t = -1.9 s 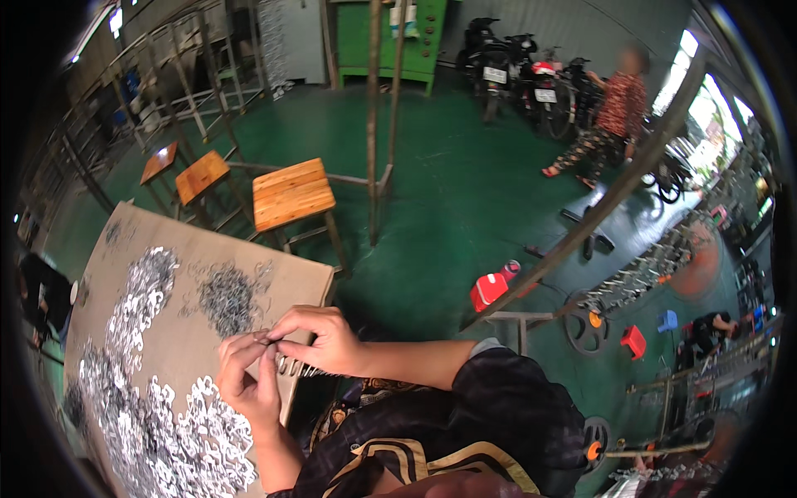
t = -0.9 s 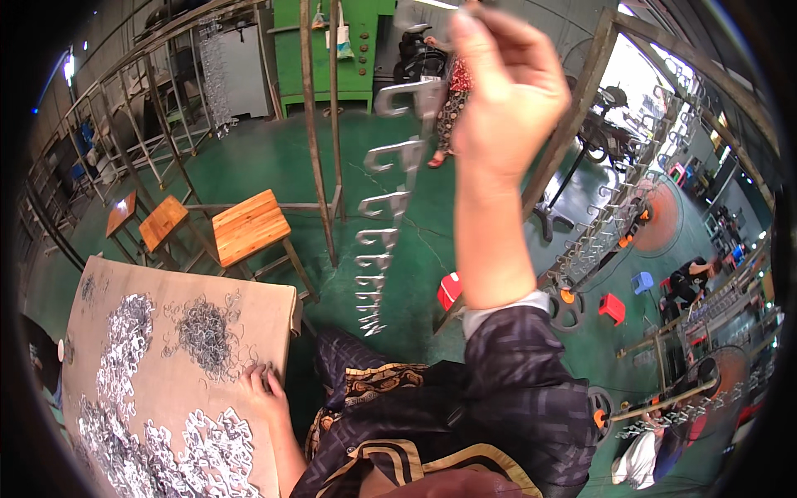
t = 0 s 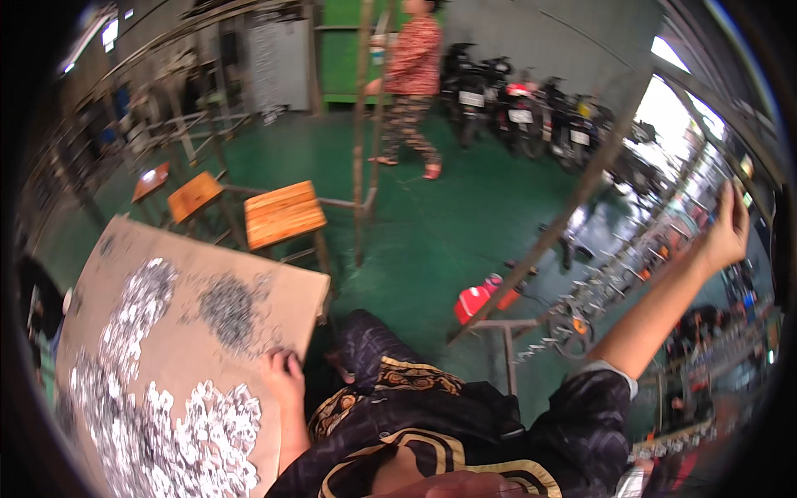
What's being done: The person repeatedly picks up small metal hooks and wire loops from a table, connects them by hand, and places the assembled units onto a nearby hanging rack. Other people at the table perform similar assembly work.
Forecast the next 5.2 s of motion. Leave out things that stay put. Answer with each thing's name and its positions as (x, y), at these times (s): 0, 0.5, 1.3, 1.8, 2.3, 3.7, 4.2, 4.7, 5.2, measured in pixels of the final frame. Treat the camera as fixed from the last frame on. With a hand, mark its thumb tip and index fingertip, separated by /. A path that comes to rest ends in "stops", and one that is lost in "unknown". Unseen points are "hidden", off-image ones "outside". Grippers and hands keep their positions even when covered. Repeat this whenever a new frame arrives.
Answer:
long chain of linked metal hooks: (629, 271) (657, 334) (742, 277) (676, 276) (669, 238) (643, 273) (643, 281) (624, 288) hidden
short chain of linked metal hooks: hidden hidden hidden hidden hidden hidden (577, 342) (566, 355) (346, 347)
left hand: (291, 357)/(290, 354) (285, 354)/(284, 353) (285, 356)/(284, 355) (280, 354)/(279, 353) (278, 355)/(278, 355) (278, 359)/(277, 357) (277, 358)/(276, 357) (282, 360)/(283, 359) (340, 359)/(334, 352)
right hand: (728, 184)/(735, 183) (763, 242)/(771, 246) unknown

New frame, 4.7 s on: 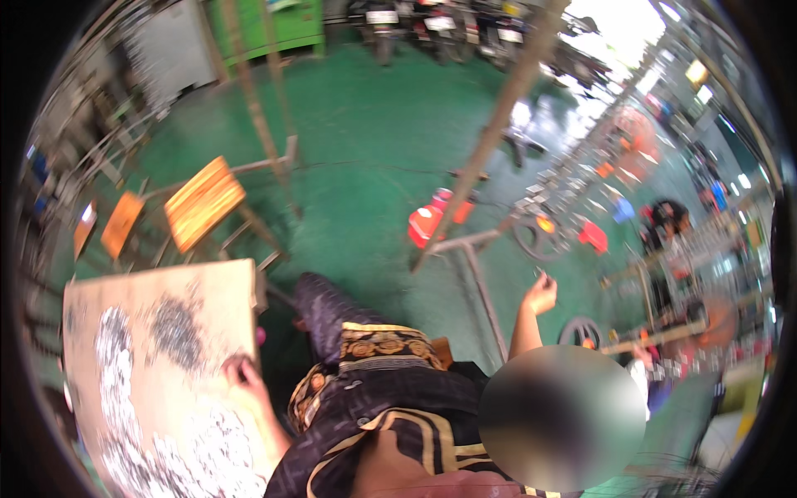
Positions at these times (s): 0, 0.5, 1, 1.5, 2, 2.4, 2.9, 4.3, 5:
short chain of linked metal hooks: (539, 273) (292, 334) (273, 373) (266, 409) (265, 409) (267, 407) (267, 403) (258, 368) (259, 379)
flat silver metal hook: hidden hidden hidden hidden hidden (221, 416) (213, 404) (250, 363) (253, 379)
left hand: (244, 361)/(244, 360) (289, 349)/(281, 344) (274, 378)/(268, 378) (270, 413)/(263, 414) (271, 413)/(265, 415) (272, 407)/(265, 410) (269, 405)/(261, 407) (227, 364)/(225, 363) (235, 395)/(232, 396)
right hand: (541, 270)/(542, 277) (302, 331)/(300, 323) (282, 374)/(280, 367) (246, 402)/(234, 408) (241, 413)/(238, 415) (235, 409)/(227, 414) (224, 396)/(210, 402) (261, 357)/(244, 355) (264, 374)/(243, 369)

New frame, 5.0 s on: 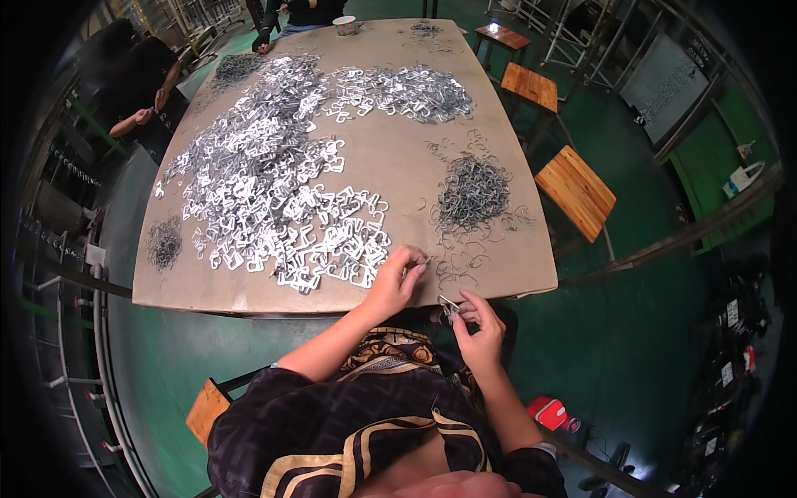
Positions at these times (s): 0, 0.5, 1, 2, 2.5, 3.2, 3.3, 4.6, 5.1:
short chain of linked metal hooks: (450, 309) (446, 314) (433, 327) (436, 322) (453, 320) (452, 321) (456, 322) (469, 315) (463, 316)
flat silver metal hook: hidden hidden (421, 259) (440, 275) (464, 302) (466, 302) (470, 305) (472, 309) hidden
left hand: (422, 271)/(419, 266) (437, 315)/(438, 308) (428, 329)/(429, 326) (432, 329)/(433, 324) (443, 327)/(444, 321) (447, 322)/(448, 316) (448, 322)/(449, 317) (431, 260)/(430, 254) (430, 261)/(430, 252)
right hand: (454, 315)/(461, 292) (445, 322)/(454, 295) (417, 287)/(416, 266) (438, 280)/(431, 267) (466, 310)/(468, 288) (474, 309)/(483, 290) (474, 310)/(484, 292) (477, 320)/(484, 305) (475, 320)/(483, 304)

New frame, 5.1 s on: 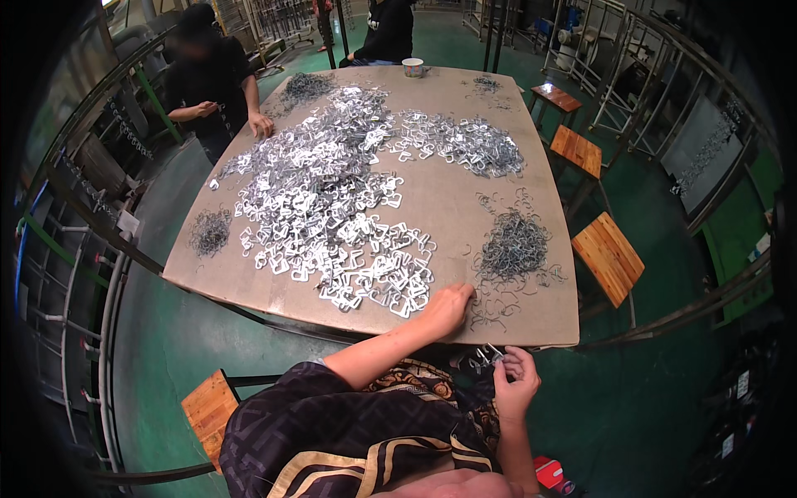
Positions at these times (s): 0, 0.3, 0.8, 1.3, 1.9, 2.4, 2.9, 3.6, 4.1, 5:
short chain of linked metal hooks: (488, 357) (491, 358) (474, 356) (470, 360) (464, 364) (469, 363) (468, 349) (487, 366) (484, 367) (473, 362)
flat silver metal hook: (459, 300) (459, 300) (459, 300) (459, 300) (458, 311) (485, 300) (475, 327) (488, 360) hidden hidden
left hand: (466, 304)/(468, 295) (465, 300)/(465, 294) (462, 349)/(463, 345) (463, 362)/(460, 354) (458, 368)/(456, 361) (466, 367)/(464, 359) (470, 352)/(467, 346) (462, 344)/(468, 335) (476, 338)/(474, 333) (465, 366)/(463, 359)
right hand: (498, 362)/(508, 349) (498, 363)/(506, 349) (480, 362)/(490, 346) (481, 358)/(485, 344) (453, 312)/(463, 302) (487, 305)/(492, 305) (483, 331)/(488, 329) (494, 370)/(499, 367) (501, 369)/(507, 367) (475, 370)/(488, 355)

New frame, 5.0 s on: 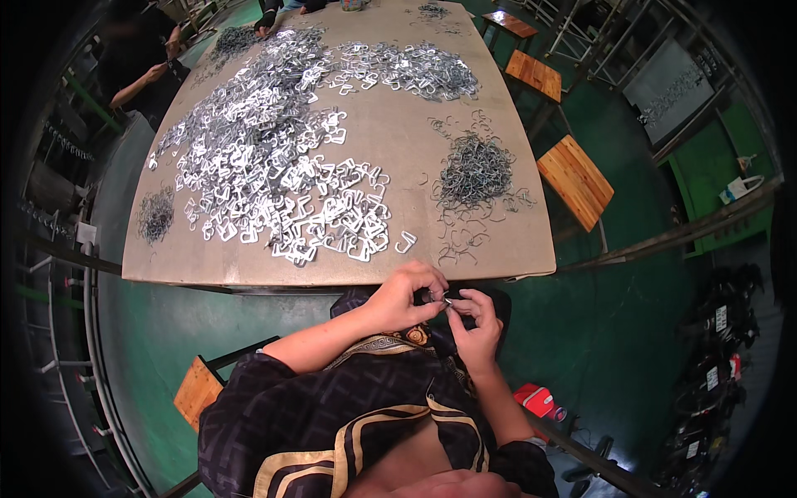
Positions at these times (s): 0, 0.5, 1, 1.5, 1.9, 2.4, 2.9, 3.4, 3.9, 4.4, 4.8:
short chain of linked metal hooks: (446, 301) (427, 316) (421, 310) (424, 292) (435, 296) (455, 292) (460, 298) (456, 296) (444, 292) (447, 297) (442, 299)
flat silver metal hook: (405, 243) (405, 243) (397, 228) (434, 275) (438, 284) (462, 289) hidden hidden hidden hidden hidden
small cluster of silver hooks: hidden hidden hidden hidden (360, 235) (363, 233) (395, 220) (400, 235) stops
left hand: (438, 308)/(434, 300) (430, 326)/(426, 318) (430, 318)/(424, 311) (429, 301)/(426, 291) (436, 307)/(433, 299) (385, 250)/(371, 217) (435, 240)/(442, 231) (435, 232)/(437, 227) (434, 246)/(434, 241) (439, 300)/(439, 293) (436, 307)/(439, 299)
right hand: (449, 310)/(461, 292) (431, 264)/(426, 247) (412, 239)/(409, 230) (446, 280)/(442, 266) (450, 293)/(447, 279) (471, 301)/(473, 283) (473, 306)/(479, 285) (462, 304)/(467, 283) (451, 301)/(461, 278) stops

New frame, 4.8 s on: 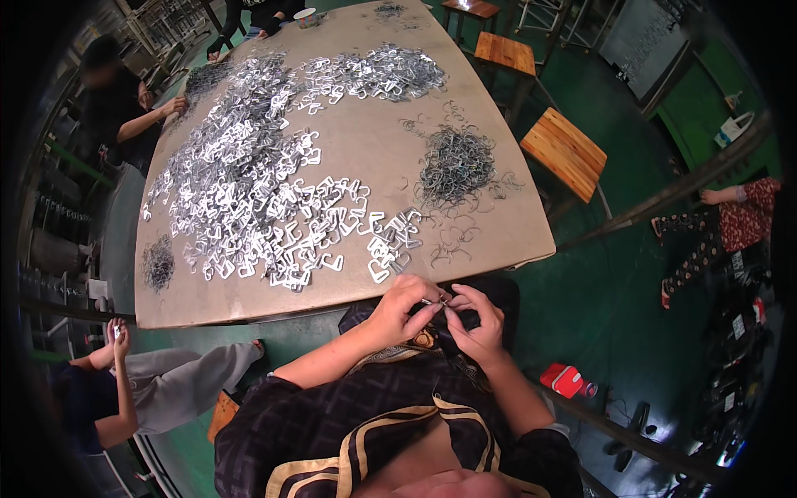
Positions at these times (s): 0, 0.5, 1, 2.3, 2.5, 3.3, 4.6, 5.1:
short chain of linked metal hooks: (438, 303) (434, 308) (433, 305) (461, 291) (464, 291) (464, 296) (450, 291) (463, 297)
left hand: (434, 310)/(434, 303) (430, 315)/(430, 312) (431, 311)/(429, 308) (456, 307)/(452, 300) (458, 307)/(453, 300) (441, 301)/(441, 291) (253, 186)/(228, 191) (229, 173)/(213, 175)
right hand: (449, 307)/(456, 283) (417, 251)/(415, 248) (420, 237)/(422, 237) (467, 291)/(465, 286) (471, 293)/(469, 287) (483, 297)/(482, 292) (484, 291)/(484, 286) (490, 295)/(489, 290)

